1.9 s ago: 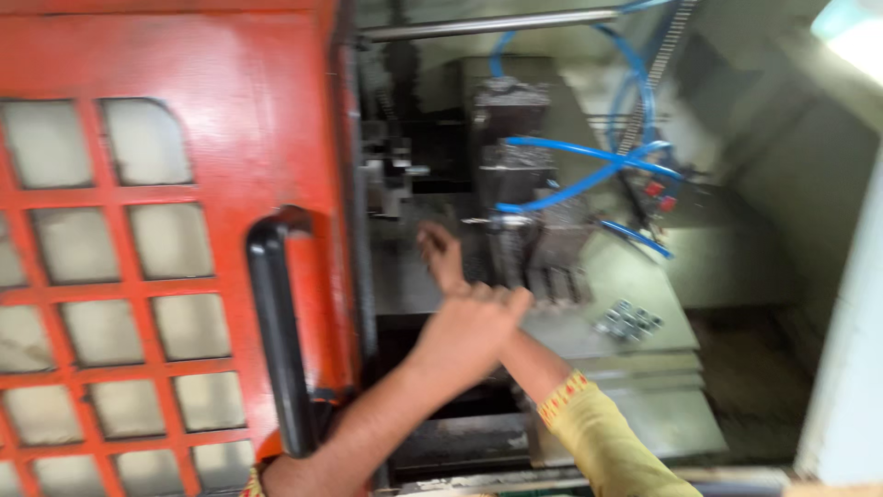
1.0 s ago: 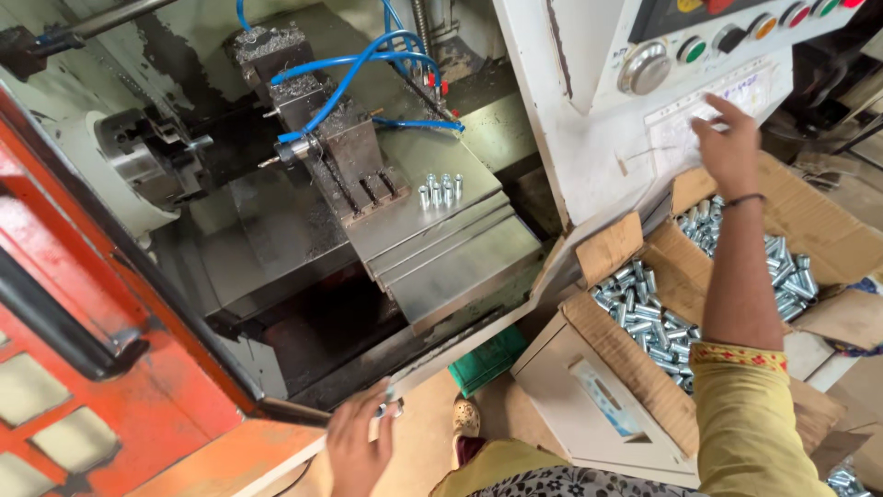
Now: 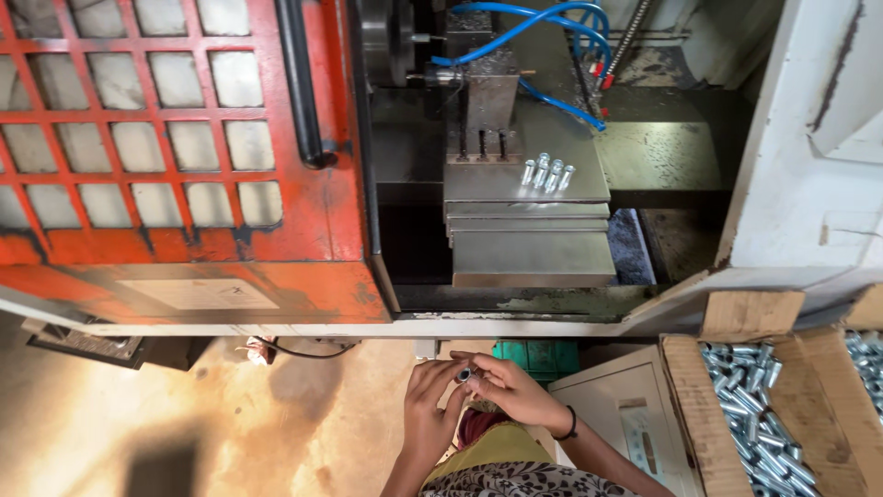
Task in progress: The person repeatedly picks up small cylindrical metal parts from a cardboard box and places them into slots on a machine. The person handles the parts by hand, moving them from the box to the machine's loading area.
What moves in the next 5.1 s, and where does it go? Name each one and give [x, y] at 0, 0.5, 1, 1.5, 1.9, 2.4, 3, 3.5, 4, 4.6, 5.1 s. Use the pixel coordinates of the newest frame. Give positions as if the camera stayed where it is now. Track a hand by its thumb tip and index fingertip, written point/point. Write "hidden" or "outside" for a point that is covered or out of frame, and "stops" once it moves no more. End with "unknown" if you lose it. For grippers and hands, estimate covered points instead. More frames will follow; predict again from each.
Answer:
small silver metal sleeve: [421, 37] [421, 37] [421, 37] [421, 37] [421, 37] [421, 37] [421, 37] [421, 37] [410, 39] [408, 41] [403, 49]
small silver metal sleeve: [465, 374] [484, 371] [485, 387] [486, 386] [485, 378] [487, 376] [522, 251] [469, 119] [440, 49] [420, 55] [413, 62]
left hand: [465, 385]/[463, 362] [488, 400]/[479, 349] [491, 396]/[486, 357] [492, 397]/[487, 357] [492, 394]/[482, 353] [493, 392]/[482, 349] [501, 271]/[505, 233] [479, 123]/[476, 125] [458, 147]/[457, 143] stops
right hand: [473, 380]/[456, 367] [486, 365]/[478, 361] [484, 379]/[481, 384] [484, 380]/[479, 383] [481, 380]/[485, 385] [479, 375]/[485, 382] [523, 255]/[515, 247] [471, 150]/[471, 146] [446, 55]/[443, 54] [428, 53]/[427, 48] [422, 53]/[420, 52]

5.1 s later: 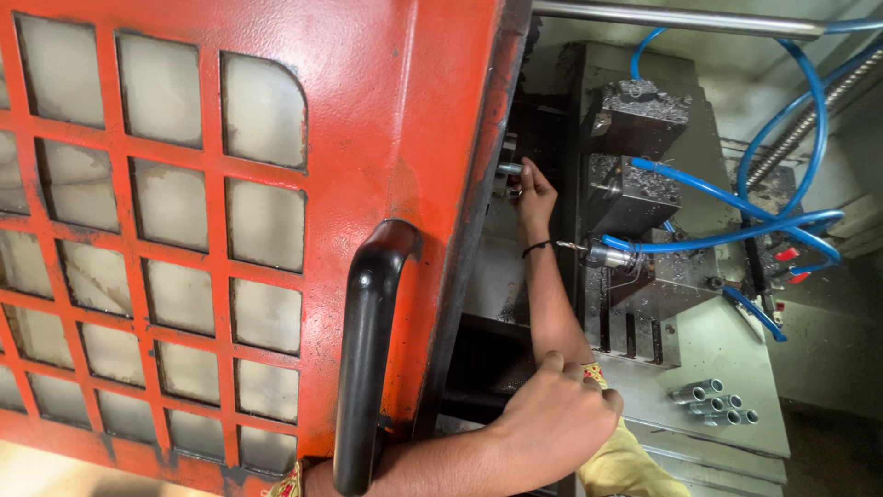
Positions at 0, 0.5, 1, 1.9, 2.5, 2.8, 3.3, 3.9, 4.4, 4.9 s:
small silver metal sleeve: [513, 192] [512, 187] [549, 284] outside hidden hidden hidden hidden hidden hidden
small silver metal sleeve: [509, 168] [509, 166] [541, 155] [541, 155] hidden hidden hidden hidden hidden hidden
left hand: [588, 422]/[585, 407] [582, 422]/[580, 409] [614, 401]/[635, 381] outside outside outside outside outside outside outside
right hand: [526, 163]/[523, 157] [525, 164]/[524, 156] [546, 255]/[548, 239] outside outside outside outside outside outside outside

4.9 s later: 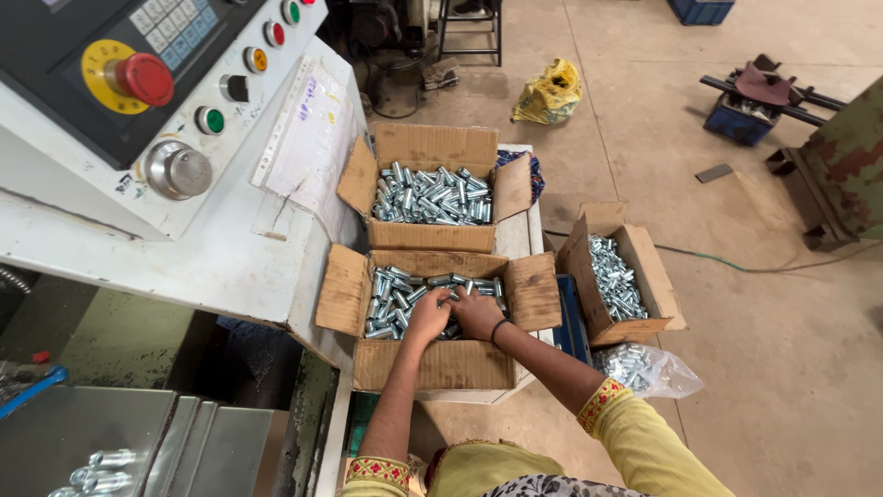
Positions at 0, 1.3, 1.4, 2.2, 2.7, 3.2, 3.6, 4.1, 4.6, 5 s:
handful of silver metal sleeves: hidden [443, 306] [444, 305] [408, 309] [410, 312] [418, 311] [371, 367] outside outside outside
small silver metal sleeve: hidden hidden hidden hidden hidden [415, 298] [427, 312] outside outside outside
left hand: [447, 302]/[448, 291] [432, 283]/[435, 284] [427, 278]/[432, 280] [390, 282]/[412, 284] [394, 284]/[416, 287] [400, 286]/[417, 290] [343, 347]/[369, 343] outside outside outside
right hand: [456, 336]/[447, 303] [460, 322]/[453, 304] [458, 321]/[453, 303] [415, 320]/[397, 293] [411, 311]/[403, 295] [425, 294]/[419, 275] [439, 305]/[433, 285] [280, 472]/[266, 441] outside outside

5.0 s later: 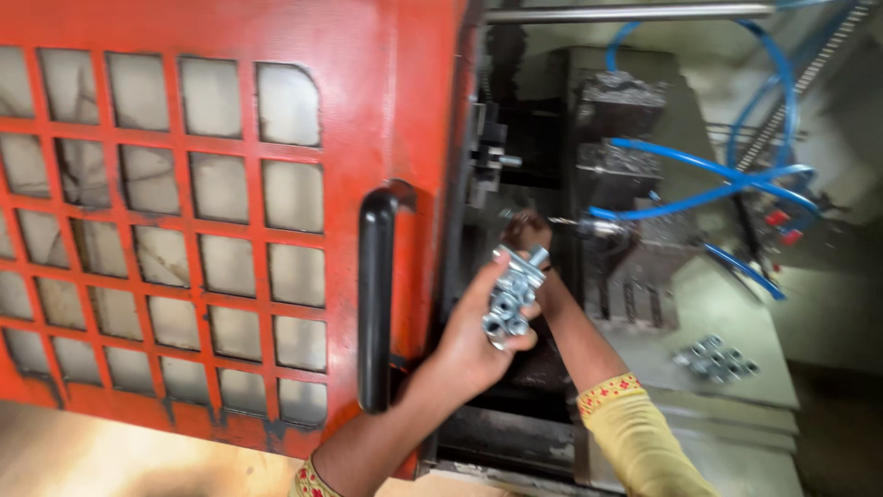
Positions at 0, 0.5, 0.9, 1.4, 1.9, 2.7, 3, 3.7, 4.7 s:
small silver metal sleeve: [509, 160] [502, 164] [486, 175] [488, 180] [486, 179] outside outside hidden hidden
handful of silver metal sleeves: [512, 295] [485, 285] [486, 283] [487, 286] [491, 286] [538, 325] outside outside outside
small silver metal sleeve: [512, 215] [517, 145] [487, 156] [484, 161] [484, 157] [512, 166] stops
left hand: [495, 255]/[520, 263] [471, 254]/[490, 260] [472, 251]/[491, 257] [473, 252]/[494, 260] [478, 255]/[498, 262] [528, 288]/[549, 292] [581, 495]/outside outside outside
right hand: [519, 214]/[520, 214] [523, 159]/[526, 152] [500, 157]/[497, 149] [498, 156]/[496, 152] [497, 156]/[497, 151] outside outside outside outside

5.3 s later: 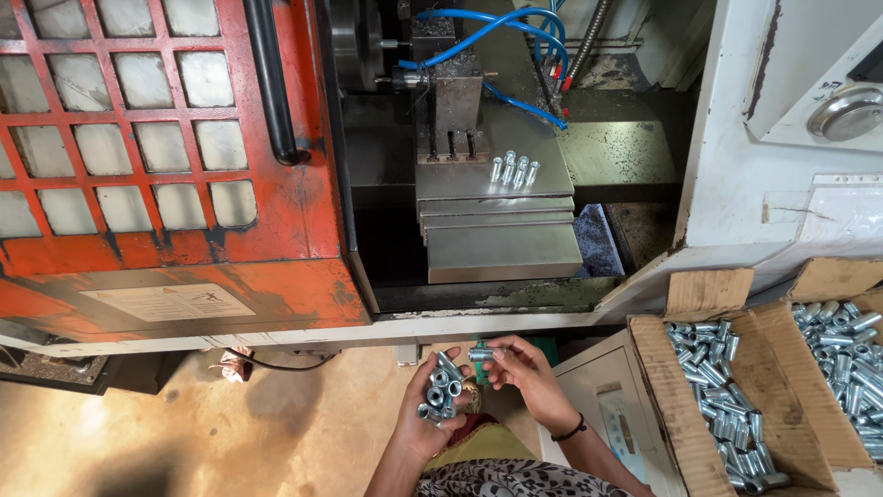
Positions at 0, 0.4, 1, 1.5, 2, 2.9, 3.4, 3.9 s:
handful of silver metal sleeves: [441, 389] [442, 394] [432, 383] [412, 294] [412, 101] [392, 116] [394, 120] [399, 120]
small silver metal sleeve: [388, 44] [388, 44] [388, 44] [388, 44] [388, 44] [378, 52] [375, 67] [370, 67]
small silver metal sleeve: [481, 355] [481, 357] [476, 342] [491, 263] [458, 178] [395, 50] [374, 61] [374, 62]
left hand: [429, 357]/[456, 352] [436, 361]/[453, 367] [421, 353]/[442, 357] [402, 261]/[426, 268] [396, 68]/[418, 78] [377, 93]/[398, 99] [380, 96]/[401, 103] [384, 94]/[405, 102]
right hand: [498, 351]/[488, 349] [498, 354]/[489, 351] [492, 343]/[483, 341] [510, 276]/[494, 269] [476, 196]/[468, 193] [406, 57]/[402, 59] [388, 63]/[386, 58] [383, 59]/[381, 59]

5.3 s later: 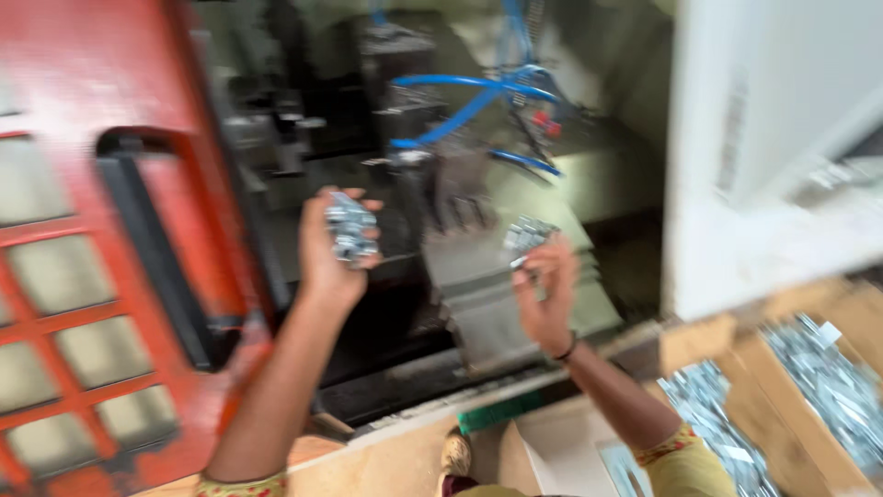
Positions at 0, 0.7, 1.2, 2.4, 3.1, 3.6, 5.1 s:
handful of silver metal sleeves: [350, 229] outside outside outside outside outside outside
small silver metal sleeve: hidden hidden hidden outside outside outside [483, 451]
left hand: [323, 193]/[355, 194] [393, 480]/[418, 480] [488, 487]/[518, 483] outside outside outside [371, 457]/[393, 493]
right hand: [521, 273]/[555, 237] [843, 266]/[876, 228] [757, 361]/[846, 319] outside outside outside [491, 460]/[491, 447]

